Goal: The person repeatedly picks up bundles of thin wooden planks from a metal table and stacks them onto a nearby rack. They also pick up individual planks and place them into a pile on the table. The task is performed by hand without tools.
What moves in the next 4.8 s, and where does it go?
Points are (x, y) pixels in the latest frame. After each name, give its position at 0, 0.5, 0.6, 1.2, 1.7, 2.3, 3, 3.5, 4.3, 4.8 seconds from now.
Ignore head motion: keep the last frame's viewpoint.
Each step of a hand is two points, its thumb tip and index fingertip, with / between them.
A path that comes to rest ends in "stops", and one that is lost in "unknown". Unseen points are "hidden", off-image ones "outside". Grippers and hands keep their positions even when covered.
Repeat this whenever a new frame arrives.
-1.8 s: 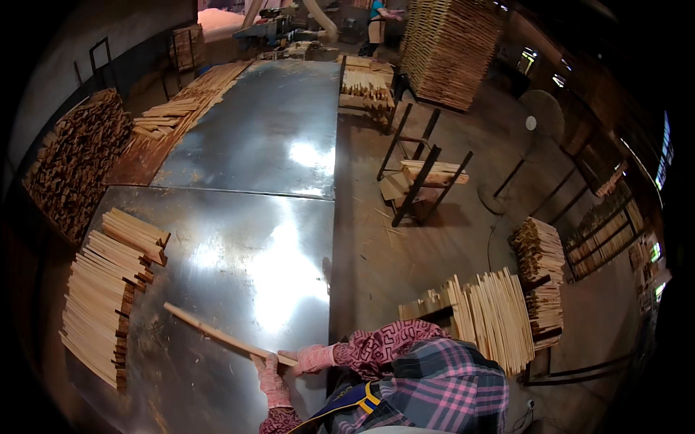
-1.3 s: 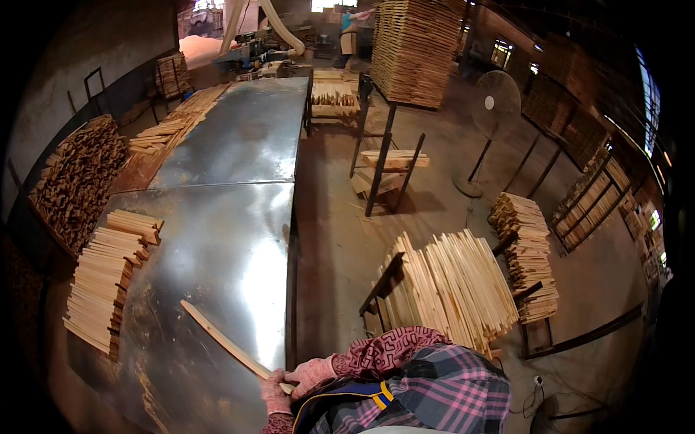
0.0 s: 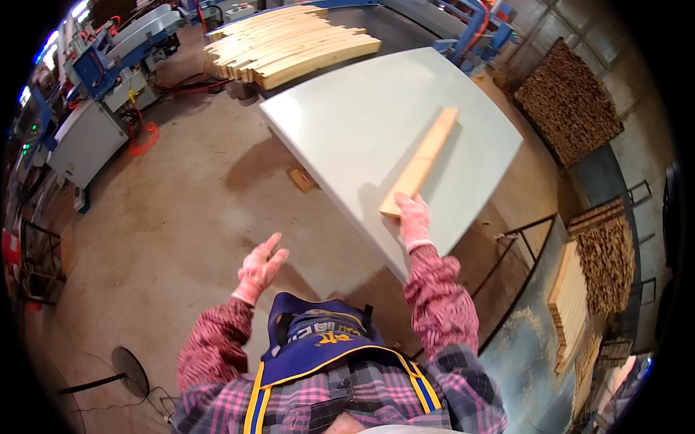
curved wooden plank: (421, 161) (331, 72) (331, 74) (343, 75) stops
left hand: (286, 260)/(278, 238) (234, 258)/(227, 248) (235, 236)/(229, 225) (207, 90)/(200, 91) (221, 76)/(204, 76) (253, 242)/(262, 239) (407, 321)/(414, 316) (433, 290)/(437, 281) (465, 252)/(453, 243) (461, 253)/(450, 239)
right hand: (401, 198)/(404, 193) (284, 94)/(305, 101) (289, 94)/(297, 106) (367, 119)/(378, 118) (324, 103)/(355, 107) (300, 233)/(316, 224) (397, 335)/(406, 334) (456, 310)/(457, 311) (522, 363)/(523, 367) (537, 375)/(541, 376)

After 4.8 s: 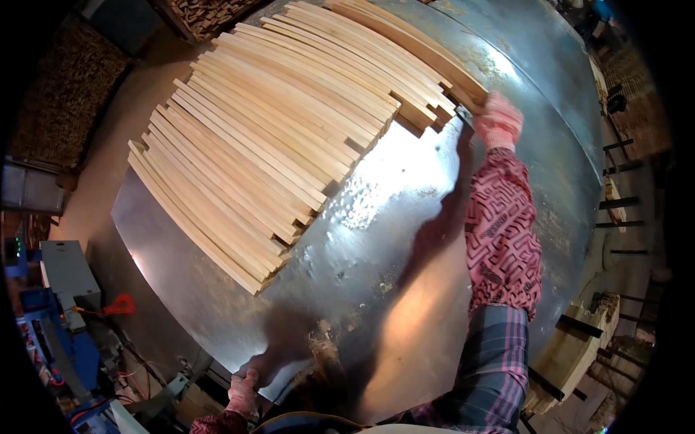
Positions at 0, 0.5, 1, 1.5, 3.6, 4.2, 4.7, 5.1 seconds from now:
curved wooden plank: (419, 46) (533, 180) (87, 391) outside outside hidden hidden hidden
left hand: (257, 375)/(244, 371) (263, 357)/(258, 346) outside outside outside outside outside outside
right hand: (493, 114)/(496, 101) (460, 279)/(463, 273) (186, 429)/(180, 411) outside outside outside outside outside

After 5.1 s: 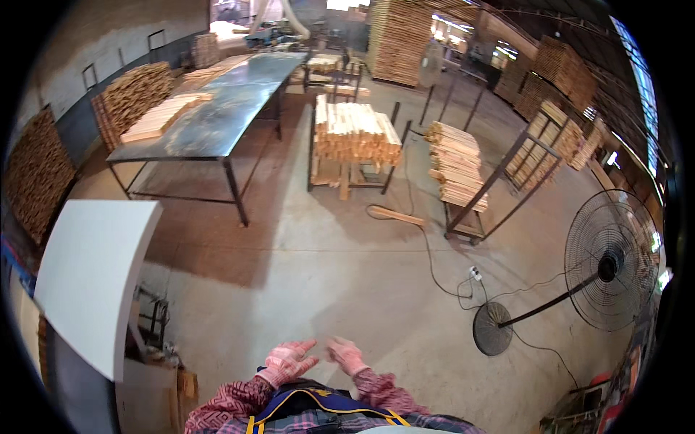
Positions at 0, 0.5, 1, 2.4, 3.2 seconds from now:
left hand: (317, 360)/(313, 340) (325, 297)/(323, 287) (290, 282)/(284, 279) (249, 179)/(245, 181) (292, 161)/(295, 164)
right hand: (328, 346)/(328, 343) (383, 320)/(385, 318) (366, 279)/(369, 281) (342, 169)/(364, 163) (324, 203)/(348, 200)

